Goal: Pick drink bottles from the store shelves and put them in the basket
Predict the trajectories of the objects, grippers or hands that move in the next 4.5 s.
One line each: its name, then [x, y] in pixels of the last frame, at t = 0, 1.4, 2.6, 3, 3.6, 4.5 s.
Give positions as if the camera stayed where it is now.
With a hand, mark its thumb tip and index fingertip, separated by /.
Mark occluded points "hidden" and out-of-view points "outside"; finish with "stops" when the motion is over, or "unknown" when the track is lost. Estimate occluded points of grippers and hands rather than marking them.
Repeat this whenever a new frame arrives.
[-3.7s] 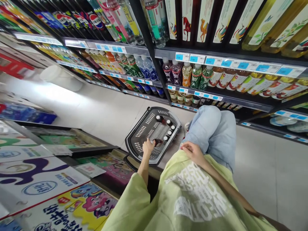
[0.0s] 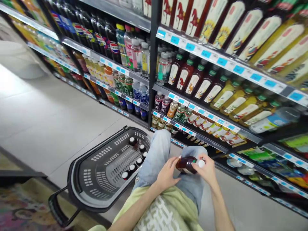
dark red tea bottle with horse label: [188, 165] [189, 183] [188, 173] [190, 176] [190, 175] [187, 174]
left hand: [180, 182]/[180, 160] [178, 217]/[186, 176] [180, 188]/[177, 166] unknown
right hand: [193, 163]/[199, 163] [202, 164]/[200, 164] [205, 164]/[202, 165] [207, 166]/[201, 165] [205, 161]/[202, 161] [197, 159]/[198, 158]

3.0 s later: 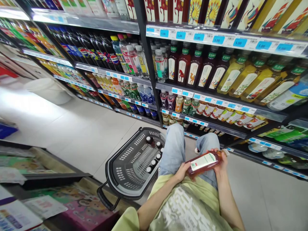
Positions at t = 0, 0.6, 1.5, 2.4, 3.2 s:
dark red tea bottle with horse label: [205, 162] [205, 162] [201, 160] [176, 171] [146, 146]
right hand: [221, 151]/[216, 151] [219, 147]/[216, 147] [208, 146]/[210, 144] [173, 155]/[170, 157] [174, 152]/[171, 154]

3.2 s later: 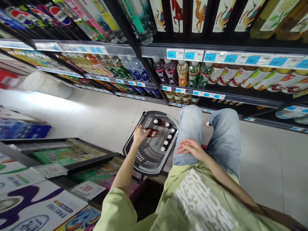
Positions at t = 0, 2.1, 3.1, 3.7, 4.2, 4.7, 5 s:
orange drink bottle: [182, 73] [189, 73] [229, 126] [223, 150] [210, 153] [213, 164] [208, 160]
left hand: [149, 130]/[145, 129] [183, 63]/[182, 61] [208, 102]/[203, 103] [228, 141]/[226, 136] [207, 123]/[206, 121] [215, 128]/[208, 121] [212, 124]/[207, 121]
right hand: [182, 145]/[179, 145] [192, 141]/[187, 143] [202, 140]/[196, 132] [223, 149]/[204, 144] [204, 159]/[204, 137] [210, 163]/[198, 148] [200, 166]/[198, 144]

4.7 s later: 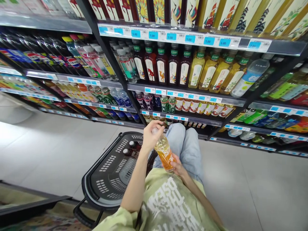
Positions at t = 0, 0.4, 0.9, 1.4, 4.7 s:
orange drink bottle: [164, 151] [163, 151] [163, 155] [159, 158] [138, 149]
left hand: [164, 127]/[162, 124] [165, 127]/[163, 126] [169, 132]/[166, 131] [153, 149]/[157, 146] [144, 141]/[144, 140]
right hand: [170, 163]/[164, 156] [162, 168]/[164, 152] [160, 174]/[161, 160] [159, 175]/[162, 159] [160, 163]/[158, 166]

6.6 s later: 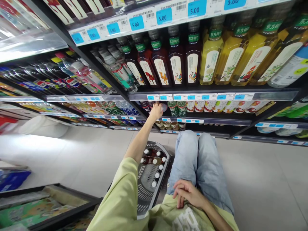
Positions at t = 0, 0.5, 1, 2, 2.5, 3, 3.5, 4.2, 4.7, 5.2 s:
blue-label sports drink bottle: [163, 108] [164, 114] [160, 114] [197, 154] [197, 153] [195, 152] [195, 152] [193, 154] [183, 161] [171, 177]
left hand: [161, 111]/[162, 105] [162, 122]/[165, 116] [158, 117]/[158, 114] [193, 141]/[200, 139] [196, 135]/[196, 134] [191, 132]/[191, 131] [192, 131]/[191, 132] [194, 134]/[191, 133] [173, 148]/[171, 148] [153, 186]/[151, 180]
right hand: [176, 191]/[174, 189] [176, 191]/[175, 189] [177, 191]/[176, 190] [203, 171]/[198, 168] [206, 161]/[197, 168] [195, 168]/[205, 162] [195, 169]/[202, 163] [204, 164]/[195, 181] [203, 162]/[195, 178] [191, 169]/[191, 183]

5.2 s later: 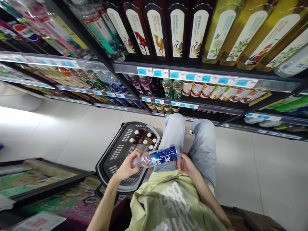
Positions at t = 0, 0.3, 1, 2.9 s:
blue-label sports drink bottle: [159, 157] [139, 164] [125, 161] [139, 151]
left hand: [140, 165]/[138, 160] [117, 171]/[117, 166] [126, 160]/[123, 161] [143, 154]/[142, 152]
right hand: [179, 152]/[177, 163] [179, 153]/[177, 159] [179, 153]/[178, 159] [177, 151]/[180, 157]

